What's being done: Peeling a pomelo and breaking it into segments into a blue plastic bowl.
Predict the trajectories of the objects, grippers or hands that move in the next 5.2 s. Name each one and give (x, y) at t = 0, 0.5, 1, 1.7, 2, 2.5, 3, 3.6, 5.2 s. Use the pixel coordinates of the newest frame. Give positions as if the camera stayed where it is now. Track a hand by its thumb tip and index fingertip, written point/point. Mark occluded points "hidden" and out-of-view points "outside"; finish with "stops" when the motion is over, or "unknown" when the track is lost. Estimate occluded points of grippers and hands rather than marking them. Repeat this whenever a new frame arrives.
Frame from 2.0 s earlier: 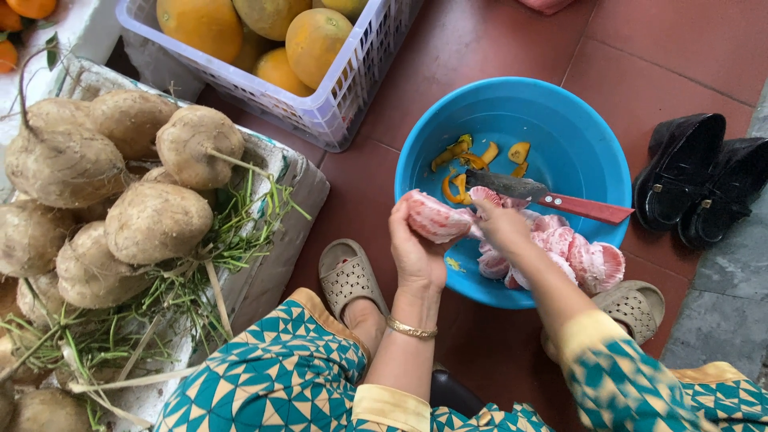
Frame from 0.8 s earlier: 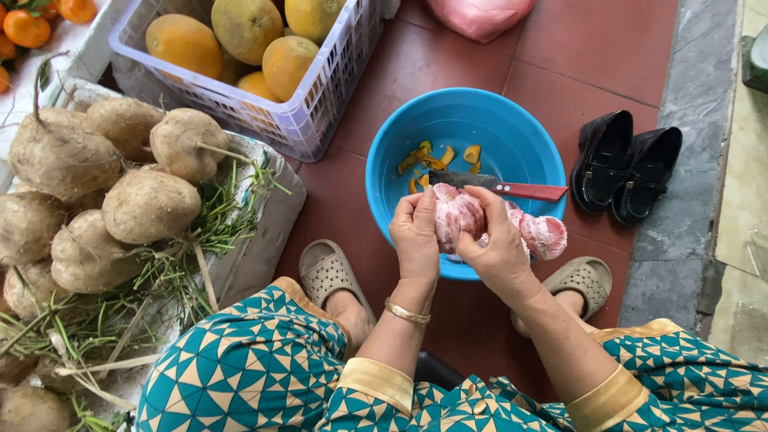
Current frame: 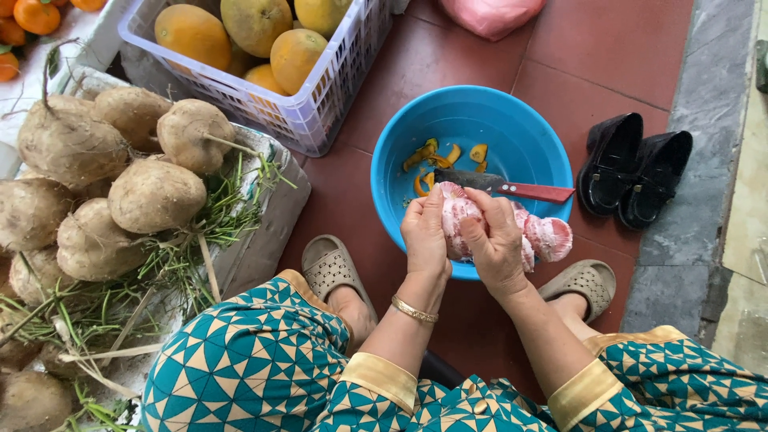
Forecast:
peeled pomelo chunk: (460, 223) (460, 226) (388, 205) (421, 191) (437, 196) (459, 218) (461, 216) (473, 229) (440, 203)
left hand: (435, 183)/(440, 201) (439, 188)/(443, 198) (345, 185)/(373, 188) (408, 183)/(409, 181) (442, 189)/(438, 179) (433, 190)/(441, 192) (457, 198)/(458, 204) (447, 198)/(457, 203) (434, 225)/(416, 207)
right hand: (463, 219)/(466, 188) (487, 198)/(466, 187) (492, 193)/(492, 186) (428, 202)/(424, 168) (448, 210)/(443, 176) (459, 252)/(464, 186) (463, 219)/(463, 196) (475, 219)/(477, 190) (449, 220)/(446, 201)

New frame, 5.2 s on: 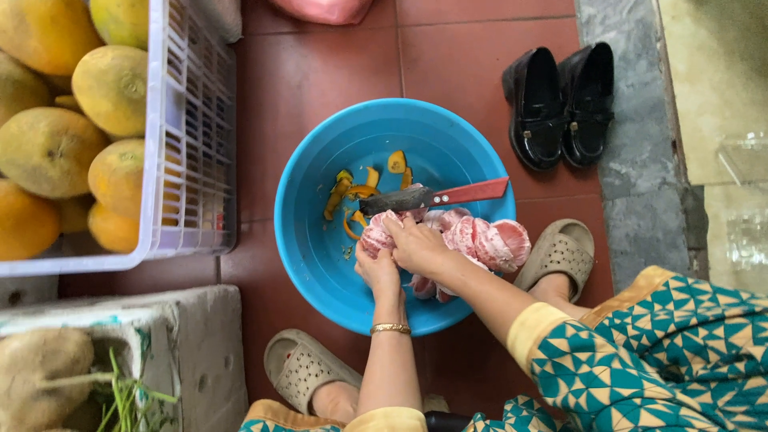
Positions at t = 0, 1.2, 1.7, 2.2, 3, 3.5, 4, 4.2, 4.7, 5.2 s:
peeled pomelo chunk: (382, 233) hidden (353, 232) stops
pink pomelo segment: hidden hidden hidden hidden hidden hidden (411, 254) (397, 270) (351, 292) (335, 285)
small dark paring knife: hidden outside hidden hidden hidden hidden hidden (584, 231) (404, 313) (397, 292)
right hand: (398, 252)/(388, 228) (685, 339)/(624, 329) (742, 308)/(719, 280) outside unknown

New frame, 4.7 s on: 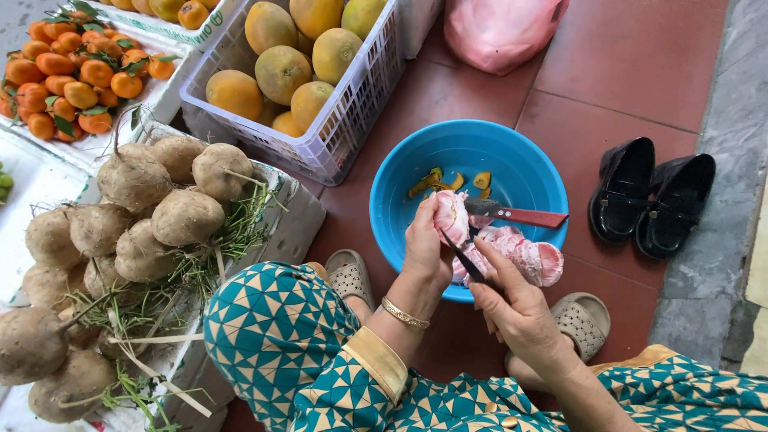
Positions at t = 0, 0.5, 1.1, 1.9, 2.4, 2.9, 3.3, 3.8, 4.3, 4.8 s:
pink pomelo segment: (452, 217) (442, 214) (448, 217) (456, 222) (461, 228) (466, 233) (469, 241) (469, 243) (449, 246) (454, 235)
small dark paring knife: (469, 265) (466, 251) (480, 263) (478, 259) (487, 265) (489, 254) (494, 236) (493, 243) (509, 245) (519, 254)
left hand: (431, 197)/(447, 196) (419, 201)/(432, 194) (431, 203)/(443, 198) (438, 204)/(450, 202) (448, 202)/(456, 202) (458, 203)/(463, 207) (463, 209)/(470, 212) (463, 213)/(472, 215) (445, 222)/(462, 220) (469, 257)/(460, 228)
right hand: (477, 291)/(478, 240) (461, 272)/(461, 228) (477, 270)/(475, 229) (474, 272)/(478, 231) (482, 270)/(488, 228) (482, 265)/(491, 219) (487, 250)/(500, 208) (499, 258)/(502, 216) (511, 226)/(493, 206) (512, 229)/(490, 228)

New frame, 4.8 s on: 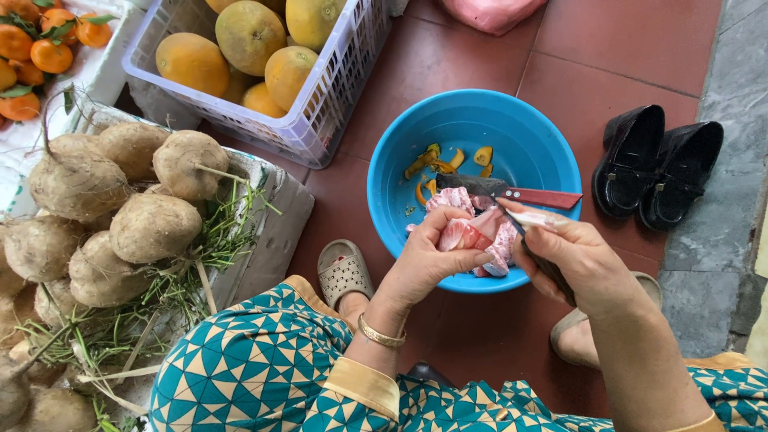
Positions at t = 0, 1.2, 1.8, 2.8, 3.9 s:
pink pomelo segment: (466, 234) (427, 199) (462, 201) (474, 210) (444, 211)
small dark paring knife: (536, 251) (445, 243) (473, 266) stops
left hand: (486, 262)/(471, 224) (406, 188)/(413, 181) (445, 192)/(444, 183) (459, 199)/(465, 185) (435, 192)/(428, 174)
right hand: (535, 228)/(505, 223) (446, 254)/(441, 234) (498, 204)/(492, 195) (501, 209)/(493, 205) (478, 227)/(473, 239)

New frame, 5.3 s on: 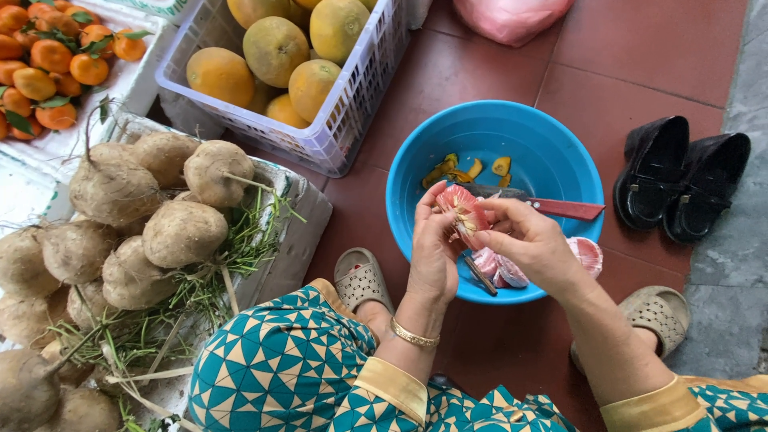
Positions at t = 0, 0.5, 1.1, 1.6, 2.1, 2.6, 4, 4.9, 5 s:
pink pomelo segment: (463, 215) (472, 215) (484, 219) (488, 219) (494, 219) (495, 218) (477, 217) (471, 210) (471, 210)
left hand: (449, 212)/(441, 180) (480, 229)/(456, 185) (490, 242)/(471, 187) (493, 246)/(477, 189) (497, 246)/(482, 191) (495, 236)/(482, 201) (483, 226)/(463, 196) stops
right hand: (482, 238)/(482, 197) (491, 239)/(490, 209) (497, 238)/(500, 213) (498, 231)/(503, 217) (505, 231)/(508, 221) (504, 230)/(509, 223) (501, 228)/(502, 215) (492, 224)/(492, 218) (490, 222)/(490, 220)

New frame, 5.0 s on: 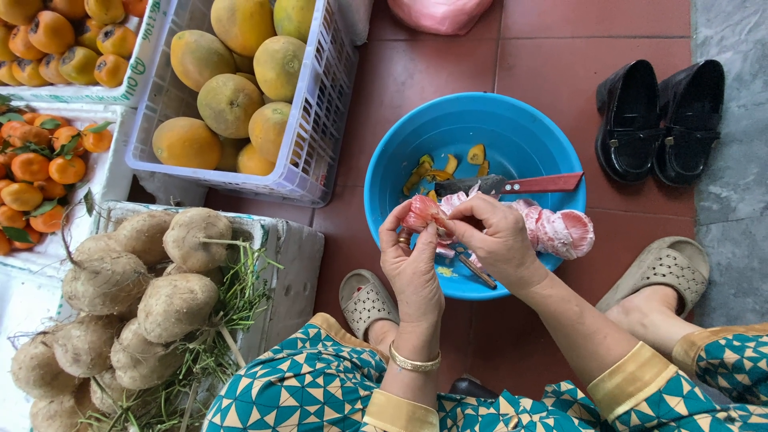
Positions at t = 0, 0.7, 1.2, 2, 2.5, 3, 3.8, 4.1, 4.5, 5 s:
pink pomelo segment: (425, 216) (429, 217) (438, 217) (441, 218) (446, 216) (456, 218) (480, 228) (476, 225) (486, 234) (502, 237)
left hand: (443, 224)/(410, 202) (433, 221)/(398, 203) (451, 235)/(412, 201) (458, 241)/(420, 199) (463, 242)/(424, 194) (469, 248)/(433, 196) (491, 255)/(459, 206) (497, 250)/(463, 208) (488, 240)/(468, 214) (485, 246)/(477, 208)
right hand: (448, 224)/(447, 221) (475, 224)/(470, 212) (462, 239)/(451, 207) (466, 241)/(454, 204) (464, 237)/(461, 210) (464, 234)/(464, 196) (484, 206)/(467, 189) (472, 222)/(469, 197) (492, 216)/(475, 209) (519, 189)/(496, 204)

